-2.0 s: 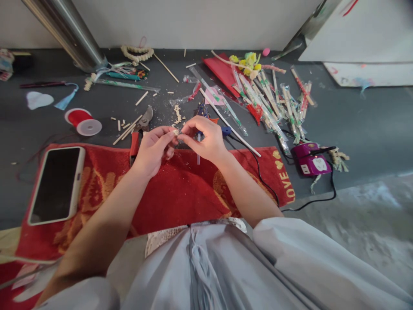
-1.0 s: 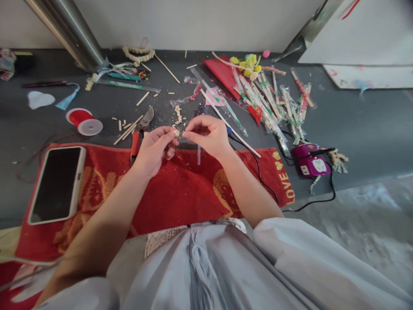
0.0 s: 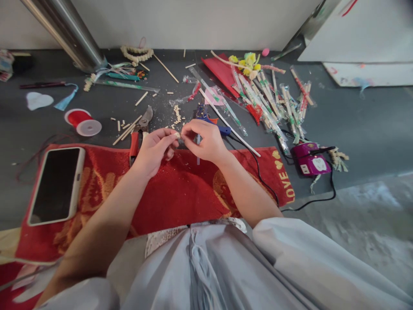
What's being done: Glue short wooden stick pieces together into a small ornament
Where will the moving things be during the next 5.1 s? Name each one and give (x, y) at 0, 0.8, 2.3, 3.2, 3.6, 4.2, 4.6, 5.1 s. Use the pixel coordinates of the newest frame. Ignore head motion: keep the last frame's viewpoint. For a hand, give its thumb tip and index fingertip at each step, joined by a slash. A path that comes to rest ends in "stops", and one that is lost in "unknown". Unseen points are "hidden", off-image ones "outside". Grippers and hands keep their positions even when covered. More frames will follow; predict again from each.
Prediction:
small wooden stick-piece ornament: (177, 134) (162, 128) (166, 129) (178, 132) stops
left hand: (177, 135)/(177, 137) (164, 127)/(164, 132) (166, 131)/(167, 133) (177, 134)/(174, 136) (180, 134)/(178, 135) (179, 132)/(176, 137) (177, 134)/(175, 137) (176, 136)/(175, 138)
right hand: (184, 136)/(184, 141) (185, 124)/(192, 131) (183, 134)/(188, 135) (177, 137)/(174, 131) (179, 134)/(170, 127) (179, 134)/(171, 129) (177, 134)/(177, 132) (177, 135)/(178, 134)

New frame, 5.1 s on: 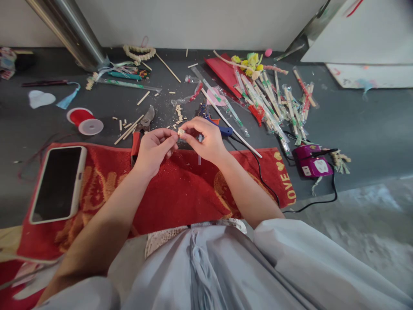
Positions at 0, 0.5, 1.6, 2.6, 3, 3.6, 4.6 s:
left hand: (178, 136)/(177, 139) (176, 140)/(175, 140) (178, 135)/(179, 135) (181, 139)/(180, 132) (181, 140)/(179, 133) (179, 141)/(179, 134) (180, 141)/(182, 132)

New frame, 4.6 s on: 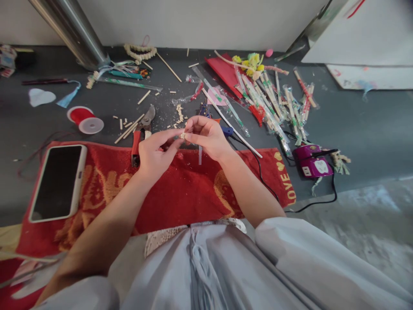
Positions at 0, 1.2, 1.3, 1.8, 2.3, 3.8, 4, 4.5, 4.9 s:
left hand: (181, 140)/(183, 132) (178, 136)/(180, 127) (177, 136)/(180, 126) (178, 136)/(177, 132) (179, 137)/(180, 129) (178, 137)/(176, 136) stops
right hand: (182, 138)/(186, 130) (179, 133)/(179, 134) (179, 133)/(179, 134) (179, 134)/(178, 134) (179, 133)/(179, 137) (178, 138)/(179, 132) (178, 137)/(179, 134) (181, 133)/(177, 129) (181, 136)/(176, 127)

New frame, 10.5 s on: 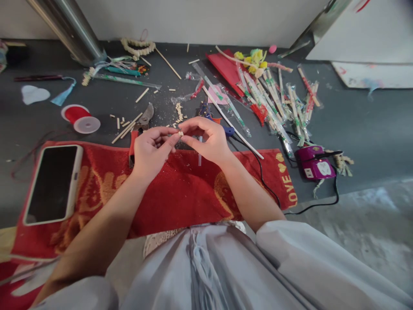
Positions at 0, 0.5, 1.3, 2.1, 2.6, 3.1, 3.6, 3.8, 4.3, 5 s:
left hand: (178, 135)/(178, 133) (179, 136)/(178, 134) (176, 138)/(175, 137) (175, 140)/(176, 139) (178, 139)/(173, 139) (183, 136)/(175, 140) (182, 137)/(174, 139) (180, 138)/(176, 134) (177, 139)/(178, 135) (177, 142)/(179, 138)
right hand: (179, 138)/(178, 130) (178, 135)/(181, 129) (175, 138)/(177, 137) (173, 142)/(179, 140) (175, 141)/(181, 140) (178, 140)/(178, 134) (178, 143)/(176, 133) (179, 139)/(176, 129) (178, 138)/(179, 136) (181, 141)/(181, 140)

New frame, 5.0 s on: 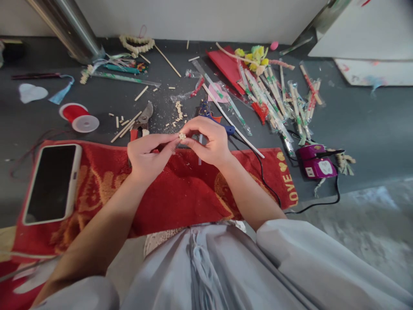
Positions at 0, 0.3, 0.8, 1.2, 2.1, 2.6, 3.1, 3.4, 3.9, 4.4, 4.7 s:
small wooden stick-piece ornament: (182, 136) (182, 136) (180, 135) (181, 136) (177, 143) (178, 142) (169, 139) stops
left hand: (176, 141)/(178, 137) (177, 140)/(179, 138) (174, 137)/(176, 135) (178, 134)/(175, 138) (178, 144)/(174, 152) (179, 140)/(175, 148) (157, 117)/(148, 120) (158, 126)/(158, 122) (170, 144)/(173, 120) (159, 130)/(159, 121) (156, 129)/(158, 124)
right hand: (180, 140)/(181, 139) (180, 141)/(181, 140) (179, 139)/(176, 133) (178, 138)/(177, 135) (173, 149)/(176, 142) (175, 147)/(176, 141) (186, 127)/(185, 130) (183, 130)/(184, 134) (177, 137)/(173, 132) (180, 130)/(182, 136) (175, 139)/(174, 139)

